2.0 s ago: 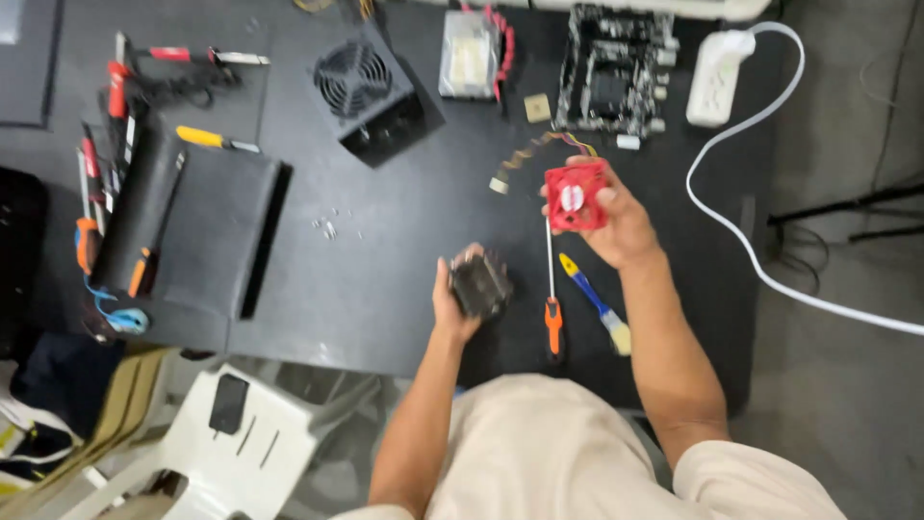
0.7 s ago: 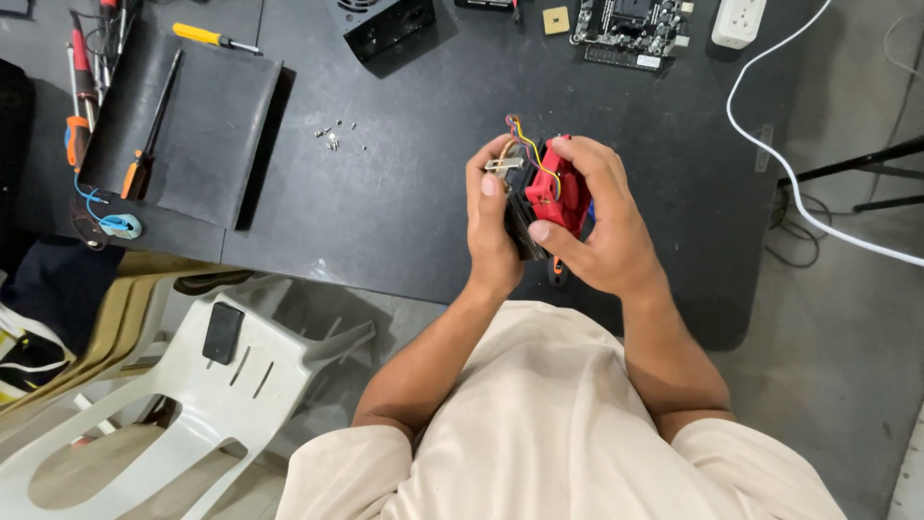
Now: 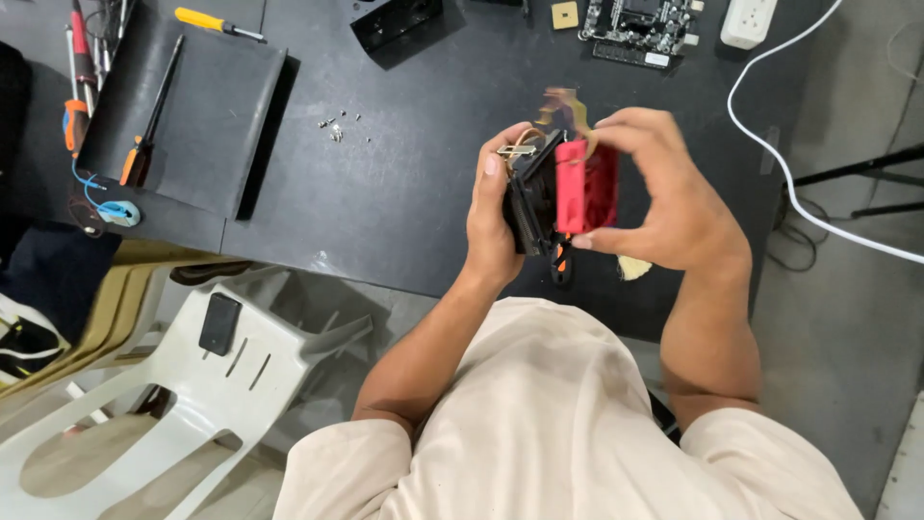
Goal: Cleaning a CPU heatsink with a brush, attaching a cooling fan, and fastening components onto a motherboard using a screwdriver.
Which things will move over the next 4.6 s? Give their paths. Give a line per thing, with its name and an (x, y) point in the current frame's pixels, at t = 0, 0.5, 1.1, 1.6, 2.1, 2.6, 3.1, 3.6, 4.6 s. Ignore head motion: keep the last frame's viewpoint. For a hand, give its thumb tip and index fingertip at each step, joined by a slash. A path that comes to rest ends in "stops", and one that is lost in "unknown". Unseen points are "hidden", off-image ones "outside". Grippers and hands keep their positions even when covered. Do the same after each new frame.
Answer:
red cooling fan: (585, 188) (578, 181) (576, 187) (585, 201) (586, 185) (589, 174) (603, 185) (587, 184) (575, 182)
black CPU heatsink: (530, 192) (536, 189) (537, 190) (549, 202) (551, 194) (556, 190) (554, 199) (560, 200) (545, 194)
left hand: (492, 158)/(526, 128) (504, 177)/(519, 123) (509, 185)/(522, 133) (533, 202)/(532, 143) (545, 195)/(535, 138) (546, 183)/(539, 132) (530, 168)/(530, 124) (543, 176)/(531, 127) (514, 149)/(529, 121)
right hand: (573, 243)/(591, 129) (559, 214)/(606, 119) (551, 223)/(573, 142) (591, 229)/(580, 167) (584, 223)/(573, 175) (596, 200)/(573, 153) (629, 161)/(587, 138) (604, 177)/(572, 149) (600, 136)/(565, 129)

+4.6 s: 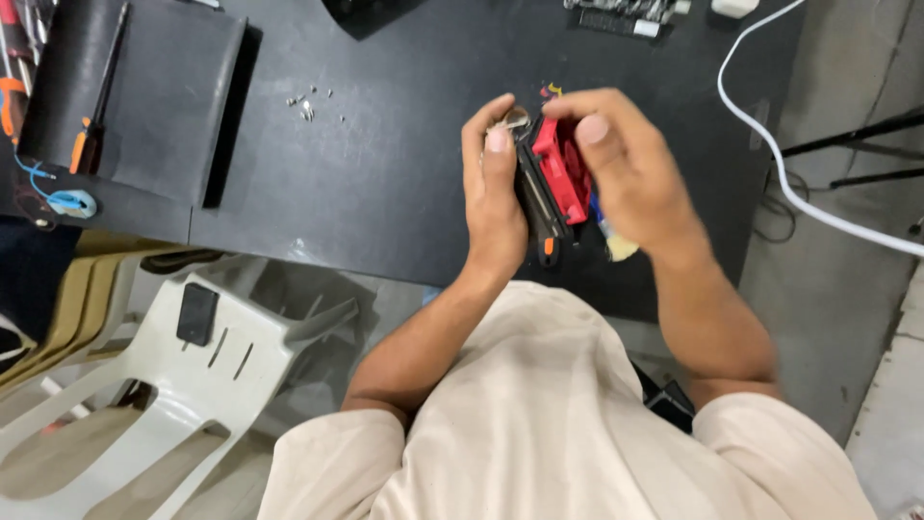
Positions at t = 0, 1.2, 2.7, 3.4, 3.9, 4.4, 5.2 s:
red cooling fan: (563, 170) (514, 192) (409, 173) (395, 167) stops
black CPU heatsink: (531, 182) (521, 252) (437, 178) (423, 176) (437, 161) stops
black motherboard: (624, 9) (624, 9) outside outside outside (453, 119) (481, 171)
left hand: (497, 135)/(512, 102) (472, 133)/(551, 141) (394, 171)/(378, 174) (382, 178)/(356, 183) (425, 133)/(425, 131) (425, 170)/(443, 162) (374, 208)/(399, 204)
right hand: (590, 123)/(551, 112) (613, 208)/(608, 140) (655, 10)/(689, 1) outside/(669, 2) (673, 23)/(669, 7) (527, 215)/(514, 181) (553, 200)/(548, 191)

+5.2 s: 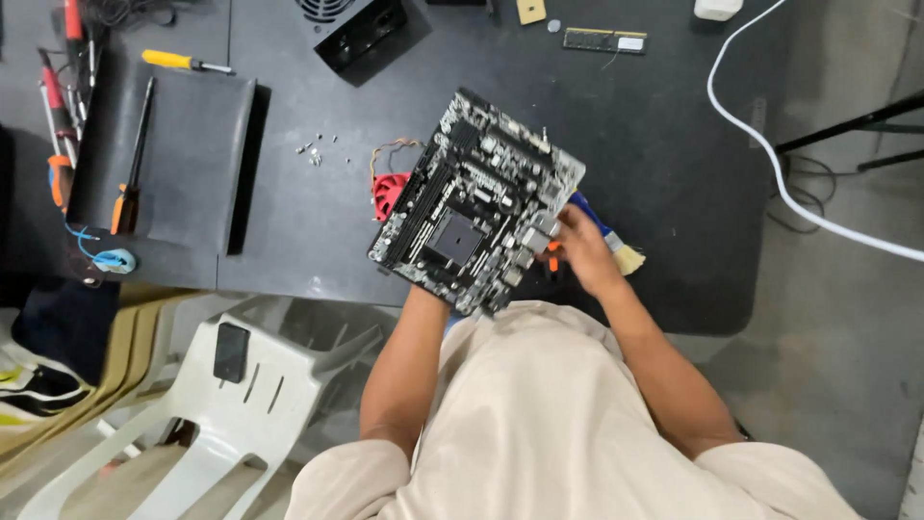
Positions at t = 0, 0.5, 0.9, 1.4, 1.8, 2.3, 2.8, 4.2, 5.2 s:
black motherboard: (478, 202) (486, 243) (524, 240) (522, 227) (538, 210) stops
orange and black screwdriver with silver shaft: (553, 257) (597, 195) (601, 213) (605, 207) (622, 202) (615, 192) (622, 186) (593, 148) (580, 174)
blue and yellow paintbrush: (606, 234) (628, 178) (659, 209) stops
left hand: (380, 246)/(405, 239) (429, 224)/(456, 225) (462, 199)/(488, 208) (437, 185)/(450, 206) (477, 181)/(469, 187) (496, 183)/(465, 184) (508, 185)/(463, 187) (529, 189)/(547, 174) (539, 203)/(547, 195)
right hand: (551, 222)/(546, 214) (585, 218)/(596, 196) (593, 233)/(596, 211) (590, 228)/(601, 204) (609, 213)/(621, 197) (596, 211)/(613, 195) (606, 203)/(621, 188) (569, 150)/(577, 135) (554, 167)/(565, 154)

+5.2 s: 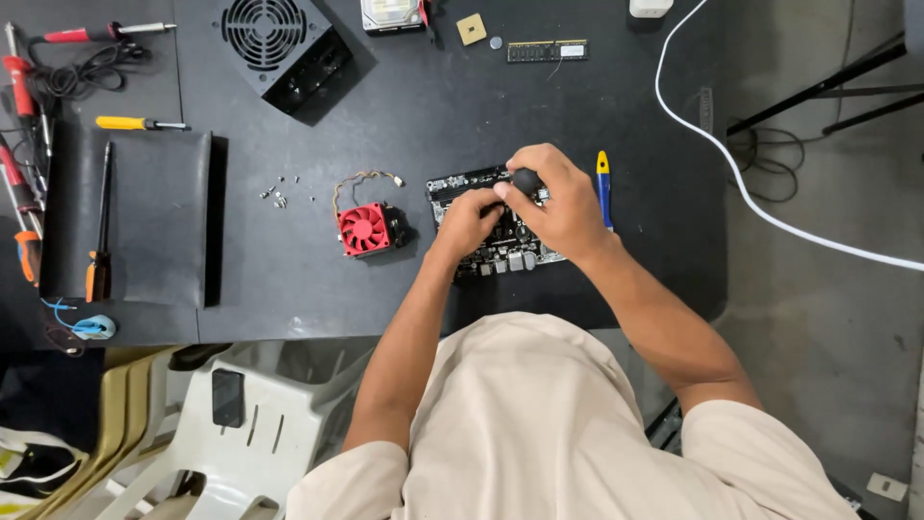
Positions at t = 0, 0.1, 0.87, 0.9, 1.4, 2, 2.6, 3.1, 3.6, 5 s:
right hand: (499, 178)/(508, 164) (497, 175)/(513, 159) (494, 184)/(503, 182) (495, 181)/(505, 179) (491, 193)/(495, 174) (513, 173)/(511, 168) (494, 172)/(499, 169) (494, 165)/(506, 167) (494, 164)/(509, 167) (487, 170)/(519, 170)

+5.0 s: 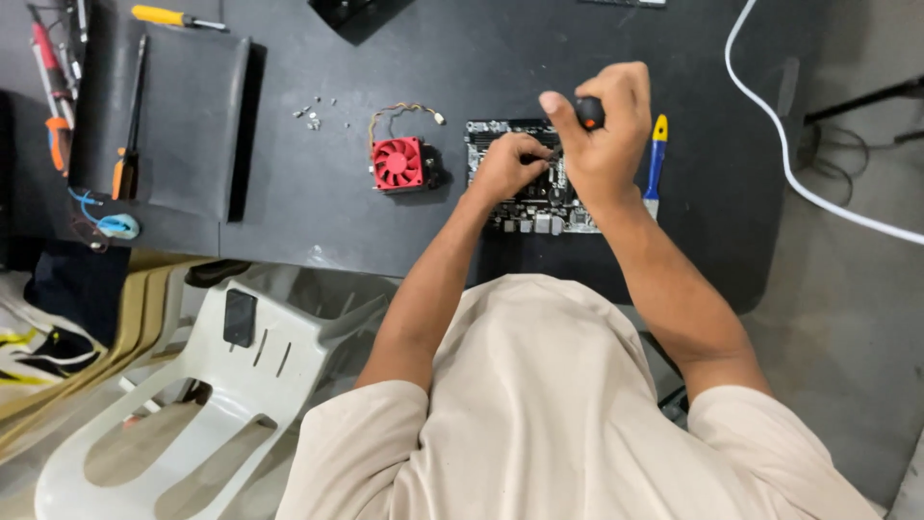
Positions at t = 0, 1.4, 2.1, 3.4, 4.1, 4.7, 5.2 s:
orange and black screwdriver with silver shaft: (585, 114) (536, 150) (567, 117) (574, 106) (569, 108) (608, 108) (639, 130)
left hand: (544, 165)/(552, 157) (549, 165)/(551, 158) (553, 150)/(543, 154) (557, 131)/(556, 136) (560, 129)/(546, 147) (537, 156)/(537, 155) (546, 160)/(540, 151)
right hand: (549, 101)/(581, 110) (536, 153)/(530, 128) (544, 121)/(538, 86) (541, 108)/(552, 74) (538, 109)/(555, 69) (576, 104)/(608, 54) (610, 114)/(646, 85)

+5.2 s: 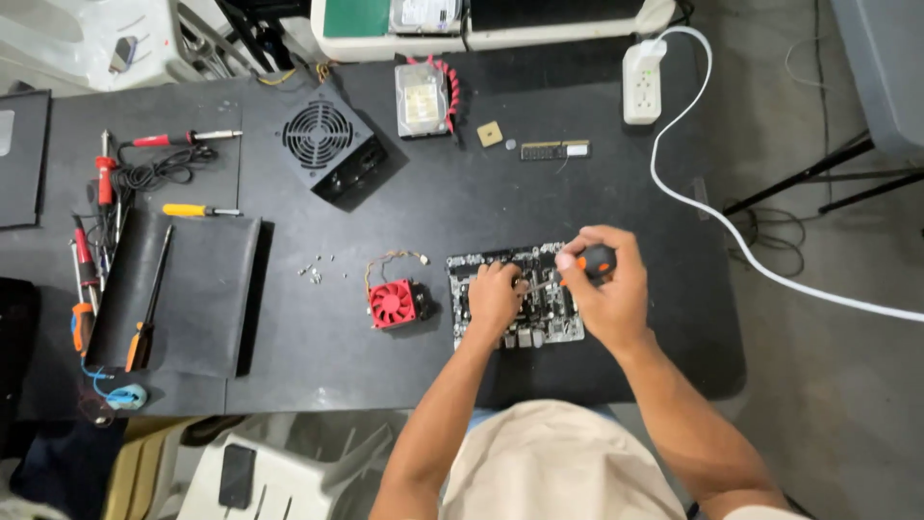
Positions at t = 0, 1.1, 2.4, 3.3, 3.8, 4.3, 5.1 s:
orange and black screwdriver with silver shaft: (589, 264) (564, 284) (542, 283) (523, 289) (524, 289) hidden hidden
left hand: (524, 283)/(517, 276) (514, 321)/(522, 316) (514, 317)/(519, 302) (517, 316)/(521, 309) (514, 319)/(523, 306) (522, 320)/(519, 302) (523, 308)/(510, 317)
right hand: (564, 255)/(585, 232) (543, 277)/(555, 268) (513, 278)/(532, 266) (505, 298)/(530, 285) (524, 299)/(529, 282) (498, 302)/(508, 291) (509, 301)/(523, 274)

